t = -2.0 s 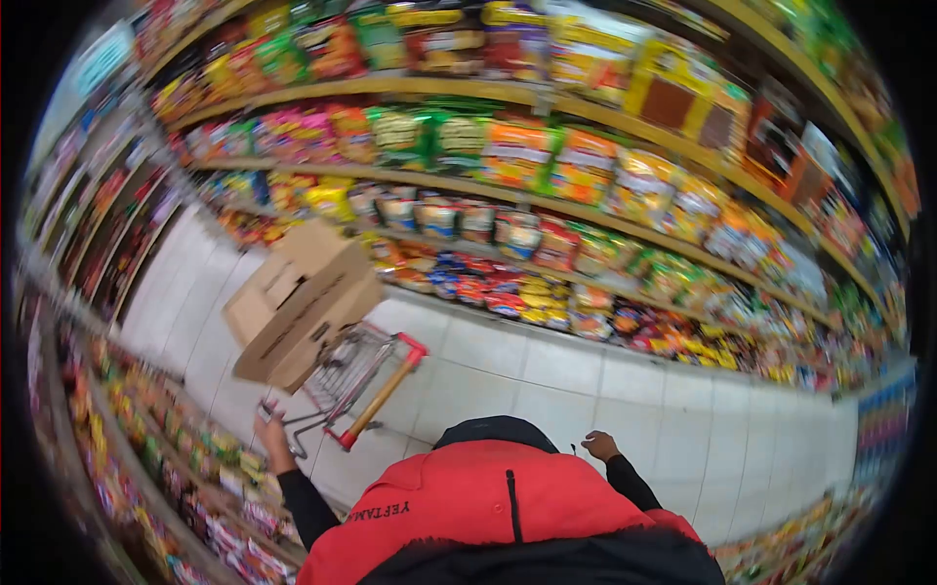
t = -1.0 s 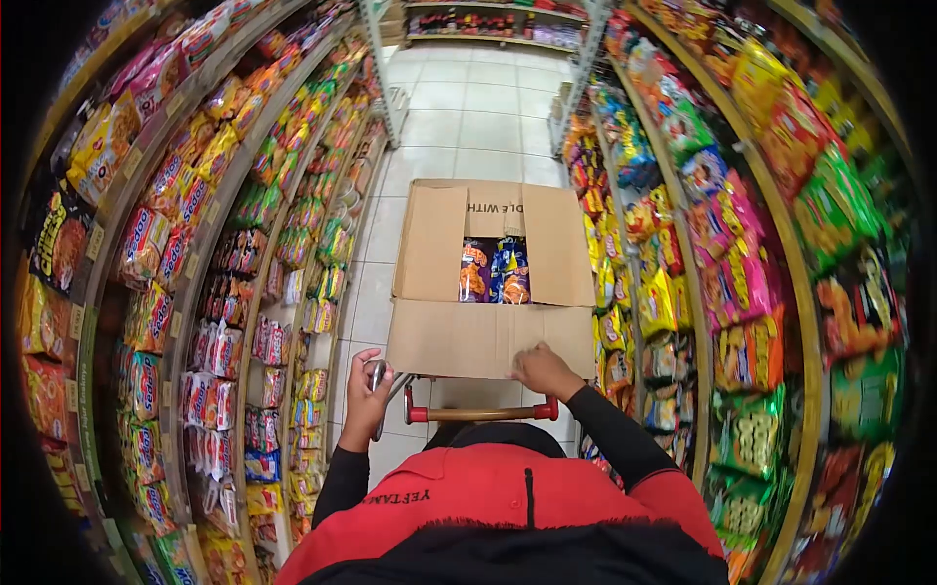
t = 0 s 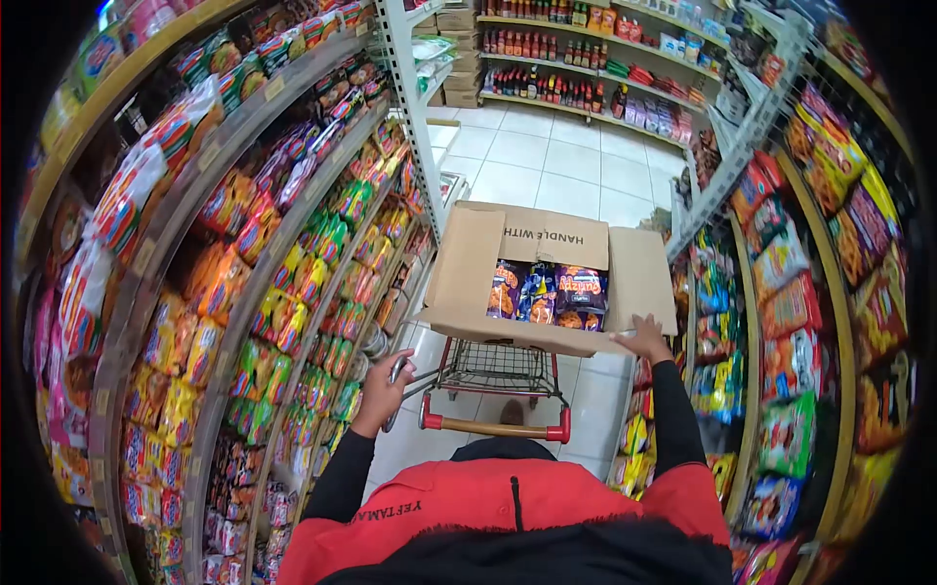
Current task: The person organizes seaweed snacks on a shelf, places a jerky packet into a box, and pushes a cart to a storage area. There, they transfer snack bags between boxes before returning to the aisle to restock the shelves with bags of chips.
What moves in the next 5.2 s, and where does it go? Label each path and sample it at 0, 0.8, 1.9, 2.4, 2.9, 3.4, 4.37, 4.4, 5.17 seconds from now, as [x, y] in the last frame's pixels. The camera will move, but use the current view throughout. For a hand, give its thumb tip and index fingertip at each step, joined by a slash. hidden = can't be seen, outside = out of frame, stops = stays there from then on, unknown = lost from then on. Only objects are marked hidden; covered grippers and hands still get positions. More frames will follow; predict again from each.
small shopping cart with red trim: [498, 373] [519, 292] [519, 292] [519, 292] [519, 292] [519, 292] [519, 292] [519, 292] [545, 230]
HANDLE WITH CARE cardboard box: [539, 285] [550, 162] [528, 125] [542, 132] [549, 149] [544, 129] [542, 122] [541, 136] [533, 104]
left hand: [410, 367]/[410, 354] [524, 180]/[526, 169] [462, 119]/[458, 112] [500, 155]/[500, 151] [515, 138]/[511, 124] [516, 108]/[516, 94] [483, 138]/[470, 130] [483, 134]/[470, 128] [492, 131]/[495, 125]
right hand: [612, 338]/[635, 311] [556, 149]/[555, 156] [558, 91]/[549, 95] [581, 122]/[587, 106] [625, 128]/[640, 121] [567, 146]/[562, 143] [589, 106]/[596, 107] [583, 110]/[587, 112] [569, 172]/[570, 156]

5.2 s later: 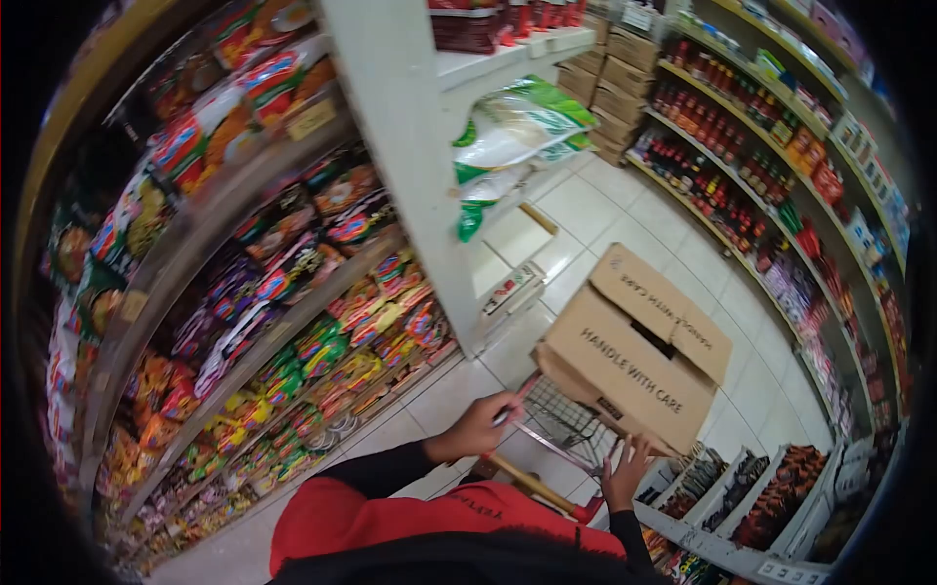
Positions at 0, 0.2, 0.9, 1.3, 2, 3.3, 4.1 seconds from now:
small shopping cart with red trim: [568, 431] [602, 407] [697, 276] [692, 202] [651, 110] [511, 53] [488, 39]
HANDLE WITH CARE cardboard box: [637, 348] [660, 324] [694, 215] [673, 159] [614, 93] [499, 47] [503, 38]
left hand: [508, 419]/[518, 415] [566, 378]/[574, 373] [660, 249]/[662, 243] [662, 184]/[664, 179] [622, 120]/[623, 115] [490, 45]/[490, 46] [476, 38]/[475, 40]
right hand: [607, 461]/[629, 437] [616, 468]/[627, 448] [703, 359]/[699, 340] [712, 288]/[707, 270] [678, 181]/[672, 171] [549, 100]/[551, 102] [512, 80]/[514, 81]

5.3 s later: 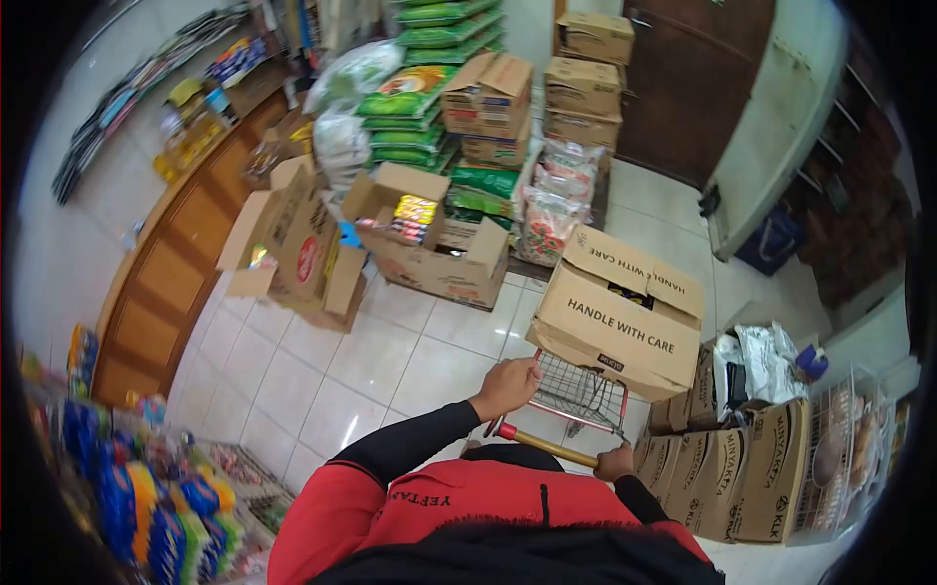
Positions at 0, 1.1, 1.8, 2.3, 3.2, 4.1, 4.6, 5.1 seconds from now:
small shopping cart with red trim: [574, 398] [657, 295] [715, 286] [746, 296] [789, 264] [812, 268] stops
HANDLE WITH CARE cardboard box: [619, 310] [721, 257] [768, 267] [792, 278] [823, 268] [822, 255] stops
left hand: [527, 375]/[534, 374] [698, 184]/[691, 184] [762, 199]/[758, 200] [794, 222]/[790, 221] [822, 211]/[822, 209] [855, 246]/[857, 241] [841, 313]/[842, 314] [831, 302]/[832, 300]
right hand: [598, 469]/[603, 468] [686, 295]/[689, 298] [751, 279]/[751, 272] [783, 288]/[783, 284] [811, 334]/[810, 338] [835, 339]/[834, 342] [841, 334]/[841, 337] [836, 339]/[834, 341]

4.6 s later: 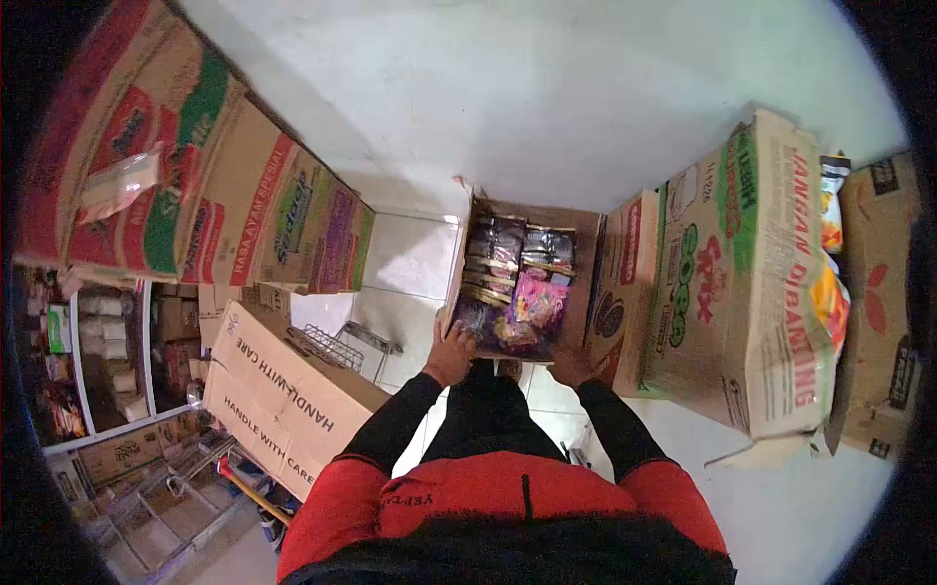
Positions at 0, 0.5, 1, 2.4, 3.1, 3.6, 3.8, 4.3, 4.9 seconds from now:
brown carton of small snack packets: [520, 281] [508, 287] [511, 281] [494, 275] [499, 273] [507, 268] [517, 255] stops
bunch of dark brown and gold snack packets: [548, 246] [548, 246] [548, 246] [533, 252] [518, 246] [500, 246] [479, 258] [420, 359] [313, 524]
left hand: [472, 360]/[473, 333] [421, 356]/[410, 319] [441, 346]/[423, 306] [458, 318]/[456, 292] [457, 318]/[457, 297] [458, 295]/[451, 286] [447, 275]/[475, 297] [372, 374]/[400, 335] [322, 534]/[298, 506]
right hand: [545, 369]/[549, 349] [544, 353]/[547, 348] [556, 319]/[561, 307] [537, 251]/[536, 251] [515, 260]/[519, 262] [497, 267]/[504, 267] [483, 284]/[489, 279] [435, 416]/[428, 393] [331, 545]/[289, 504]

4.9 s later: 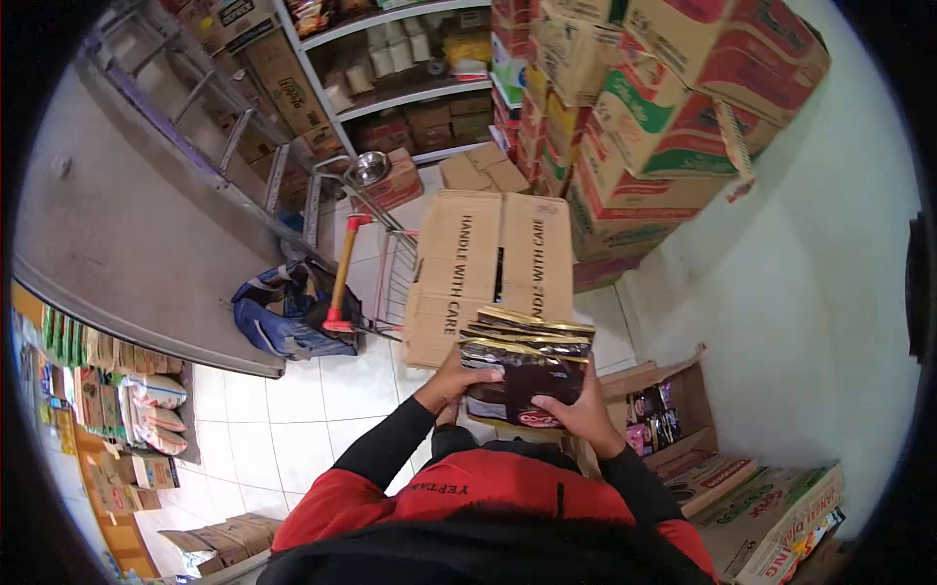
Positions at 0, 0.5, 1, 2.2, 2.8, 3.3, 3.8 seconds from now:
HANDLE WITH CARE cardboard box: [490, 275] [490, 275] [498, 287] [511, 284] [511, 284] [511, 284] [497, 289]
brown carton of small snack packets: [656, 414] [656, 414] [656, 414] [650, 415] [636, 421] [643, 421] [576, 436]
bunch of dark brown and gold snack packets: [524, 369] [368, 272] hidden hidden hidden hidden hidden
left hand: [501, 380]/[500, 341] [367, 264]/[346, 249] [417, 260]/[433, 263] [608, 386]/[614, 370] [625, 398]/[636, 385] [628, 425]/[636, 415] [503, 220]/[497, 189]
right hand: [535, 398]/[568, 340] [485, 387]/[510, 355] [549, 369]/[573, 355] [678, 447]/[701, 454] [636, 453]/[637, 455] [648, 440]/[654, 446] [580, 380]/[579, 377]

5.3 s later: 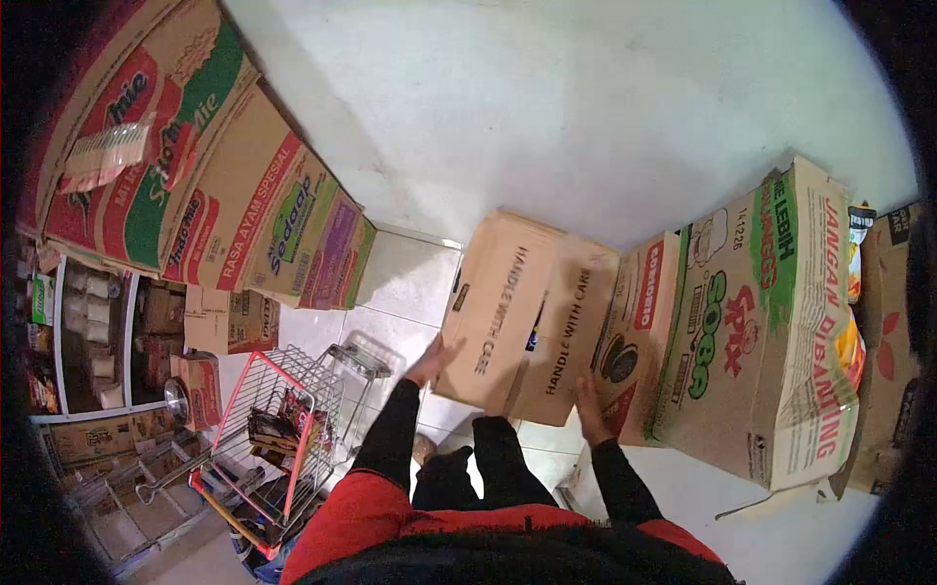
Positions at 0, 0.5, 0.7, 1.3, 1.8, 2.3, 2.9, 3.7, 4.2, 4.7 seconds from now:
HANDLE WITH CARE cardboard box: [527, 319] [528, 314] [533, 344] stops
green-printed Spix Soba carton: [761, 329] [761, 329] [761, 329] [761, 329] [761, 329] [761, 329] [761, 329] [754, 319] [734, 325] [708, 335]
yellow and white chip bag: [849, 348] [849, 348] [849, 348] [849, 348] [849, 348] [849, 348] [849, 348] [849, 348] [837, 368] [864, 339]
left hand: [456, 347]/[448, 331] [454, 366]/[456, 347] [401, 372]/[396, 365] [404, 397]/[400, 382] [379, 463]/[378, 451] [352, 472]/[351, 459] [574, 555]/[601, 520] [837, 372]/[828, 283] [816, 399]/[803, 331] [737, 401]/[753, 339]
right hand: [585, 378]/[580, 374] [539, 433]/[557, 407] [548, 444]/[566, 431] [557, 485]/[573, 472] [583, 473]/[597, 460] [551, 528]/[564, 522] [813, 505]/[834, 487] [788, 509]/[820, 500] [825, 415]/[865, 366] [877, 353]/[892, 337]

